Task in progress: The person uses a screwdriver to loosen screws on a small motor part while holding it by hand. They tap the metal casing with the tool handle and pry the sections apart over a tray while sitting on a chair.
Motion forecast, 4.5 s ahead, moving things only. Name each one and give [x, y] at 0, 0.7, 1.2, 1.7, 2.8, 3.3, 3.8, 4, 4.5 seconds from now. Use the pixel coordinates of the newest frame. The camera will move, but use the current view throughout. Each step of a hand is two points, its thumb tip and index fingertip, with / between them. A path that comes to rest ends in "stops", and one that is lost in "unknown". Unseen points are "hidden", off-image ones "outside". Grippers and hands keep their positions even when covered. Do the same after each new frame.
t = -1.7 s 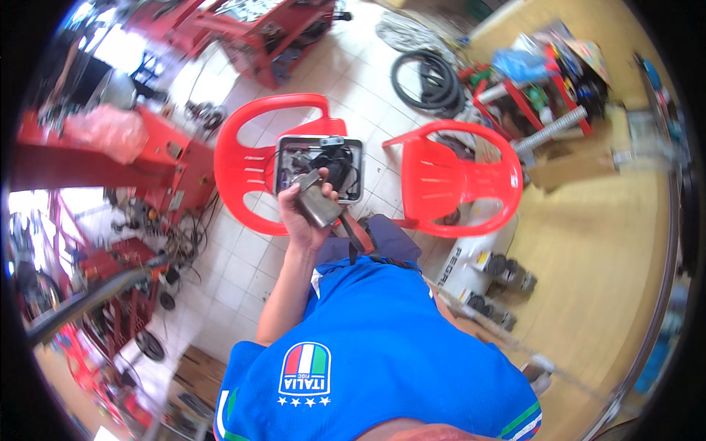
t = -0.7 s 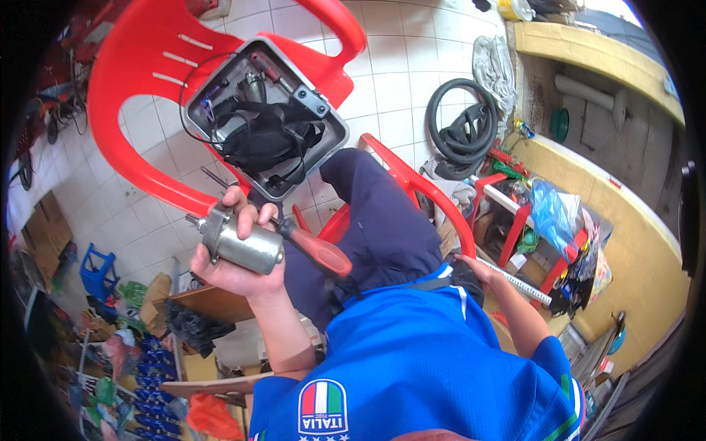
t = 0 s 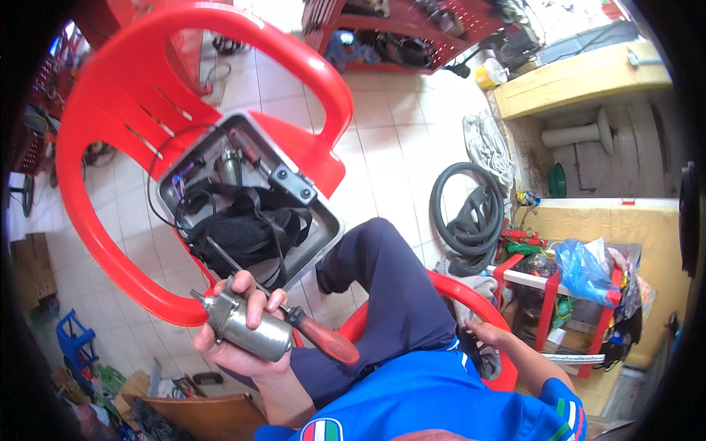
small cylindrical metal motor: [249, 325] [301, 385] [285, 326] [320, 330] [298, 315] [301, 311] [336, 308] [339, 310] [355, 325]
screwdriver with red and black handle: [295, 316] [341, 369] [321, 311] [353, 320] [333, 308] [337, 306] [365, 305] [368, 305] [385, 317]
red plastic armchair: [461, 295] [461, 295] [462, 290] [468, 295] [493, 322] stops
left hand: [200, 332]/[215, 287] [263, 399]/[274, 367] [251, 345]/[258, 302] [284, 337]/[295, 305] [265, 321]/[281, 289] [272, 314]/[284, 288] [309, 310]/[321, 276] [314, 313]/[327, 280] [327, 331]/[348, 299]
right hand: [464, 322]/[463, 329] [450, 308]/[460, 275] [463, 306]/[468, 296] [466, 304]/[476, 286] [458, 322]/[443, 327] [463, 311]/[450, 319] [457, 310]/[446, 311] [447, 327]/[443, 320] [454, 326]/[451, 325]

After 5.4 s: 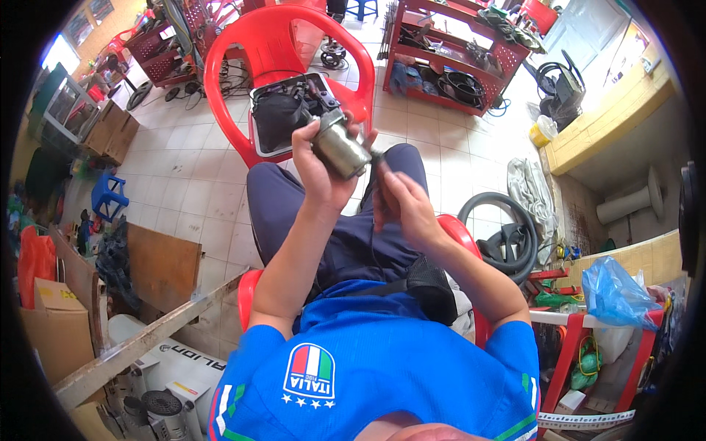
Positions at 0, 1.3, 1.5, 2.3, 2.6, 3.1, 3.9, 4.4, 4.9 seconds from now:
small cylindrical metal motor: [341, 144] [273, 121] [272, 121] [275, 120] [277, 121] [266, 121] [251, 119] stops
screwdriver with red and black handle: [378, 162] [366, 162] [363, 162] [362, 158] [359, 161] [349, 163] [353, 145] stops
left hand: [309, 125]/[341, 113] [240, 99]/[269, 88] [237, 99]/[265, 88] [244, 97]/[267, 91] [245, 96]/[267, 91] [232, 98]/[253, 87] [219, 98]/[244, 83] [221, 101]/[246, 89] [226, 99]/[248, 87]
right hand: [389, 174]/[378, 188] [375, 182]/[379, 166] [372, 183]/[375, 170] [381, 186]/[377, 164] [372, 190]/[362, 179] [364, 195]/[354, 196] [377, 168]/[386, 137] [380, 162]/[382, 137] [383, 166]/[381, 143]

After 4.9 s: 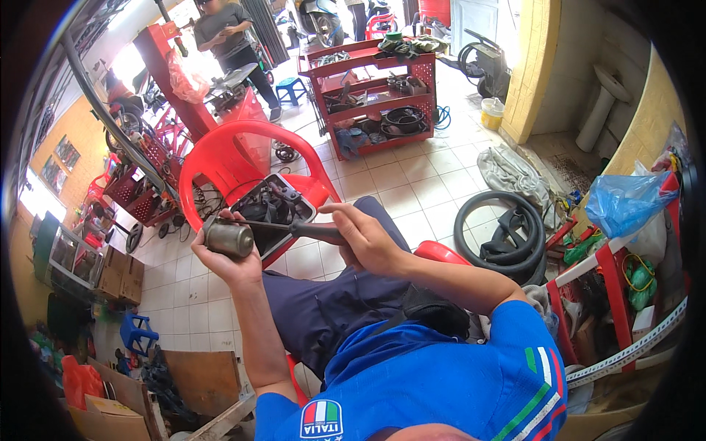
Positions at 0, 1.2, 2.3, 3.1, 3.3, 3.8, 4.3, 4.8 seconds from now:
screwdriver with red and black handle: [297, 228] [295, 230] [299, 219] [308, 219] [307, 217] [310, 225] [302, 226] [303, 226]
right hand: [329, 233]/[324, 216] [328, 232]/[324, 209] [336, 213]/[327, 198] [346, 209]/[333, 203] [348, 199]/[332, 196] [339, 226]/[331, 208] [335, 235]/[335, 209] [335, 239]/[330, 212]

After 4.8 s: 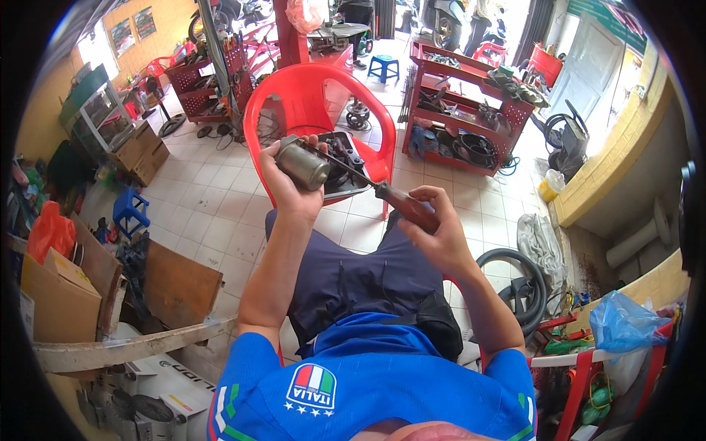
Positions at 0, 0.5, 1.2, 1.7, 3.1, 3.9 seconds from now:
small cylindrical metal motor: [302, 164] [298, 163] [299, 163] [299, 164] [287, 163] [296, 164]
left hand: [277, 142]/[297, 138] [270, 142]/[293, 135] [272, 142]/[290, 137] [270, 143]/[294, 137] [258, 142]/[279, 136] [267, 141]/[290, 135]
right hand: [406, 218]/[413, 192] [404, 219]/[421, 181] [406, 213]/[418, 185] [409, 213]/[425, 178] [396, 222]/[417, 182] [403, 221]/[418, 186]

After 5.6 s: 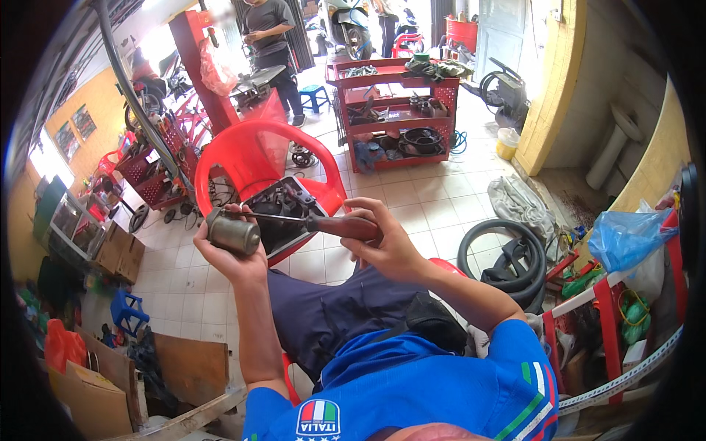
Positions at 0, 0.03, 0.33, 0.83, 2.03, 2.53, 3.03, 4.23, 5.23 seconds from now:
screwdriver with red and black handle: [312, 224] [312, 223] [310, 228] [316, 230] [313, 230] [311, 237] stops
right hand: [348, 240]/[347, 204] [350, 235]/[349, 204] [346, 239]/[340, 217] [347, 242]/[348, 211] [345, 246]/[345, 206] [342, 255]/[338, 214] [334, 263]/[334, 221] [335, 262]/[333, 223] [335, 253]/[332, 221]

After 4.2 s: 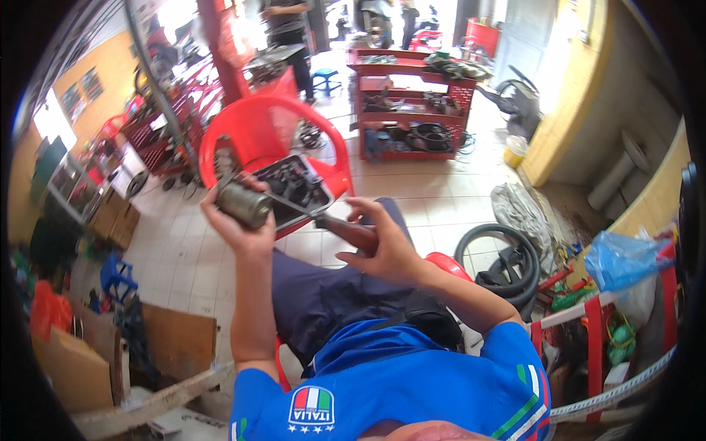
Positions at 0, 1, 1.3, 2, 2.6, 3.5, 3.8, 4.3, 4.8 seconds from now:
small cylindrical metal motor: [243, 203] [247, 201] [243, 203] [252, 202] [251, 201] [247, 201] [250, 199] [256, 198] [257, 196]
screwdriver with red and black handle: [321, 219] [325, 219] [319, 219] [327, 219] [325, 215] [321, 218] [324, 217] [328, 217] [334, 211]
right hand: [346, 243]/[349, 202] [346, 234]/[346, 201] [347, 246]/[343, 212] [347, 243]/[345, 206] [352, 231]/[351, 202] [349, 243]/[350, 206] [346, 247]/[354, 203] [348, 247]/[349, 215] [361, 229]/[362, 203]

